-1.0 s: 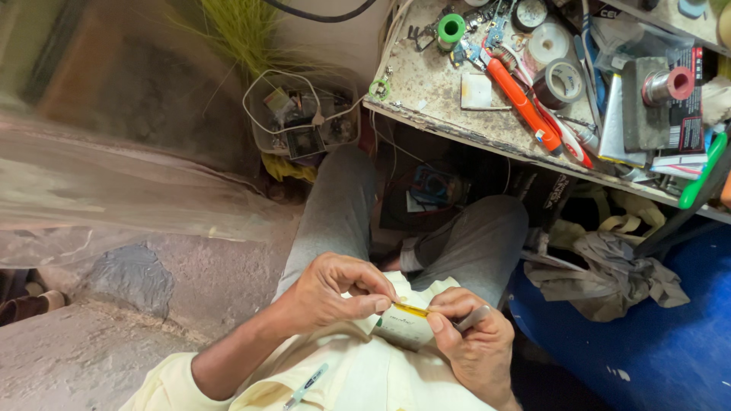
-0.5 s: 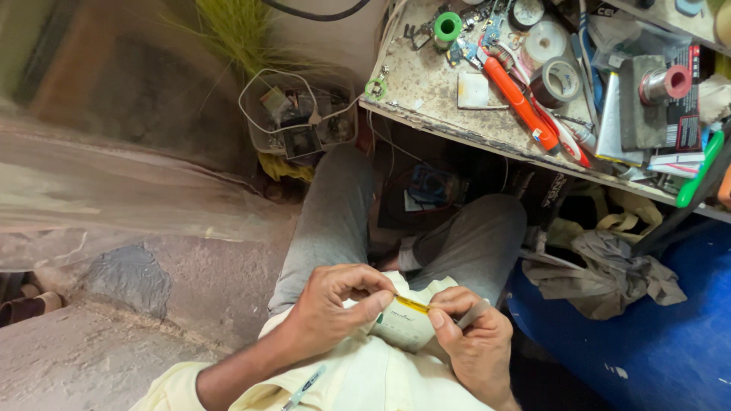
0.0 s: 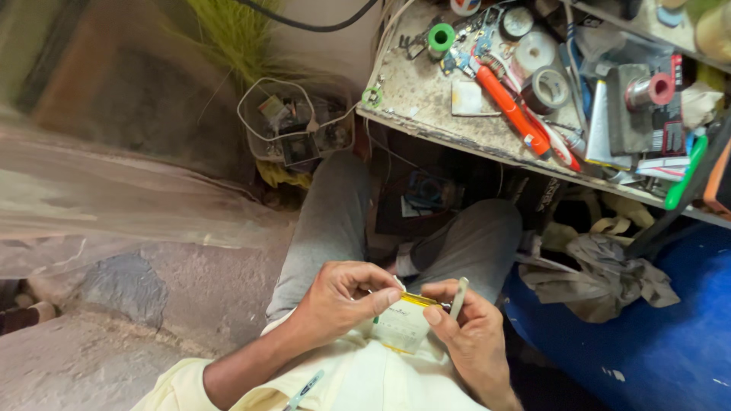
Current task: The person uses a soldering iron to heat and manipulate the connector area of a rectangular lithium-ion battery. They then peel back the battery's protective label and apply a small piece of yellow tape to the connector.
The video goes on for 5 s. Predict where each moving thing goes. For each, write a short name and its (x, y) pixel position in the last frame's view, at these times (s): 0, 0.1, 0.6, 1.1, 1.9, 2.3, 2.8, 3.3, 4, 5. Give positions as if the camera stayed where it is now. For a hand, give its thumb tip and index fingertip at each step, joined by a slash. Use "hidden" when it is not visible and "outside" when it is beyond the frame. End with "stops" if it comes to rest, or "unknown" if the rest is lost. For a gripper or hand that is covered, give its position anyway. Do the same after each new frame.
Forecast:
white lithium-ion battery with yellow edges: (405, 323) (399, 313) (385, 224) (399, 212) (401, 242) (399, 245) (399, 245) (401, 244) (404, 242) (426, 254)
silver metal tweezers: (457, 304) (464, 289) (451, 96) (463, 105) stops
left hand: (394, 296)/(399, 293) (387, 281)/(391, 279) (350, 197)/(356, 195) (370, 179)/(382, 178) (377, 213)/(387, 216) (377, 219)/(383, 221) (373, 212)/(381, 215) (373, 212)/(381, 216) (372, 230)/(381, 224) (412, 276)/(412, 259)
right hand: (432, 309)/(430, 292) (447, 295)/(442, 261) (455, 94)/(449, 81) (419, 223)/(408, 210) (423, 245)/(412, 227) (419, 248)/(410, 230) (422, 247)/(413, 228) (423, 246)/(411, 229) (428, 245)/(416, 229) (425, 257)/(427, 242)

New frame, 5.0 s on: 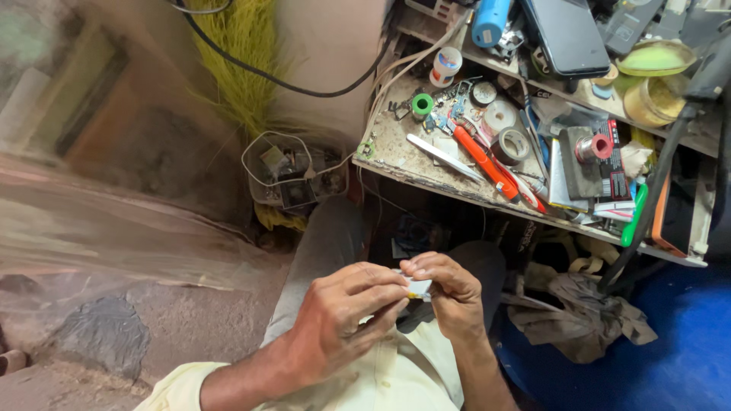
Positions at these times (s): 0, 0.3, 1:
white lithium-ion battery with yellow edges: (416, 289) (400, 287) (397, 270)
left hand: (403, 307)/(402, 290) (390, 273)/(389, 267) (376, 263)/(373, 227)
right hand: (415, 294)/(416, 279) (417, 292)/(410, 278) (435, 276)/(409, 263)

